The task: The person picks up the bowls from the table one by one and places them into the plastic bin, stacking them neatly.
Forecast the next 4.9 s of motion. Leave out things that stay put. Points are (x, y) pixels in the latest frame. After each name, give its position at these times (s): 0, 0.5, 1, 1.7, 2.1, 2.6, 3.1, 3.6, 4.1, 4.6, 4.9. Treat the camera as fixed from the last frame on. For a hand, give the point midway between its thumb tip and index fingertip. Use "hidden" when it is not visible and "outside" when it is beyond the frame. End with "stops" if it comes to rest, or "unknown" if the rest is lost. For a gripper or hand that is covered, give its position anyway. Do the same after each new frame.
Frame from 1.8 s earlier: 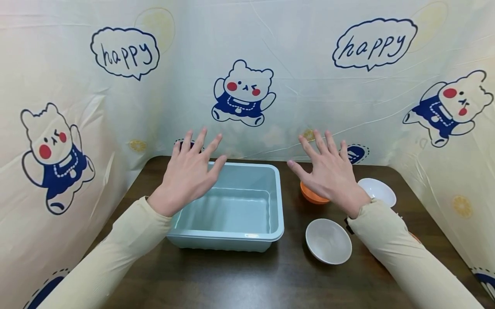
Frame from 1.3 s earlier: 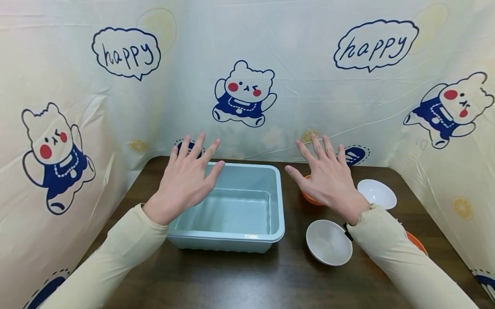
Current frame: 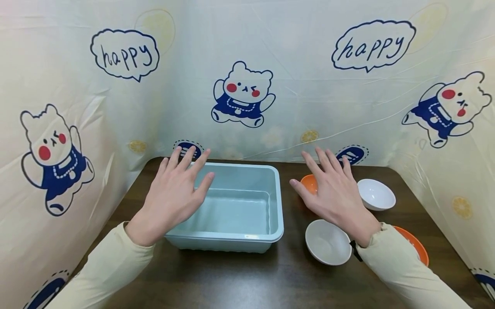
left hand: (203, 163) (191, 167) (176, 173) (153, 183) (152, 190) (153, 197) (153, 199) stops
right hand: (290, 167) (295, 173) (297, 179) (306, 190) (310, 198) (316, 205) (319, 215) (320, 222) (319, 239) stops

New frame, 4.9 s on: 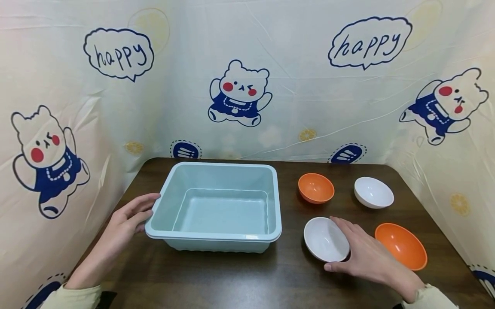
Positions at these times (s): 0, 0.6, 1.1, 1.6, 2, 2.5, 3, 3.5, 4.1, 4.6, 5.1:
small white bowl: (326, 239) (325, 237) (325, 237) (325, 236) (325, 236) (325, 234) (325, 230) (327, 225) (328, 218) (326, 212) (320, 205)
right hand: (320, 241) (319, 238) (318, 238) (319, 237) (319, 237) (321, 233) (321, 229) (322, 225) (323, 218) (322, 212) (315, 205)

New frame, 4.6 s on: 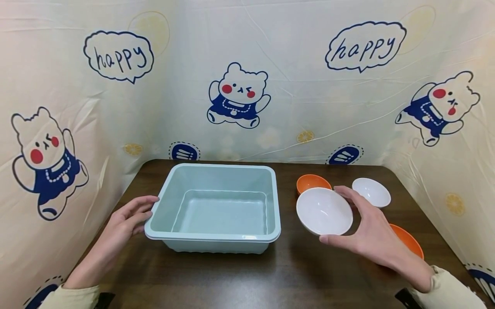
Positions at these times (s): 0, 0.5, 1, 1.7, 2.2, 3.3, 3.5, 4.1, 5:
small white bowl: (324, 212) (319, 205) (313, 199) (292, 191) (276, 182) (239, 179) (235, 179) (225, 179) (208, 185)
right hand: (320, 212) (314, 205) (308, 199) (289, 190) (272, 183) (234, 177) (230, 177) (220, 179) (203, 185)

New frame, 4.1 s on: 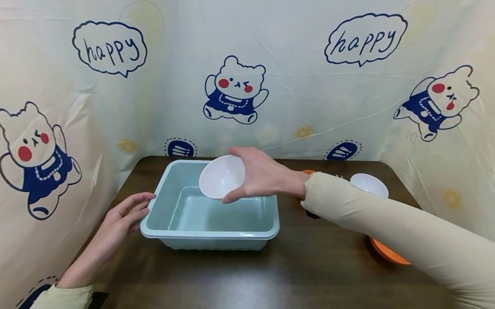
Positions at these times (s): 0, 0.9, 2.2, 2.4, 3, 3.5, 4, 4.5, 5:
small white bowl: (222, 177) (205, 183) (186, 185) (185, 188) (186, 190) (188, 192) (191, 196) (193, 200) (191, 202)
right hand: (217, 177) (200, 182) (181, 184) (181, 186) (182, 191) (185, 193) (188, 198) (190, 201) (188, 203)

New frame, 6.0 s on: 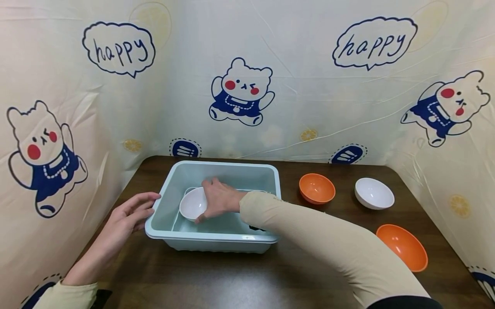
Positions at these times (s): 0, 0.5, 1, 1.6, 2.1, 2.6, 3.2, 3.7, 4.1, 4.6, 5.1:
right hand: (192, 205) (193, 206) (193, 206) (193, 205) (191, 201) (189, 202) (209, 202) (235, 208) (257, 209) (277, 214) (292, 220)

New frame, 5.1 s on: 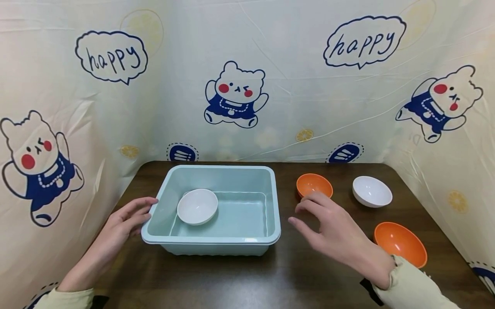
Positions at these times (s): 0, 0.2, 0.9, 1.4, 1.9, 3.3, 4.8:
right hand: (286, 220) (290, 222) (294, 236) (297, 240) (305, 240) (353, 236) (392, 245)

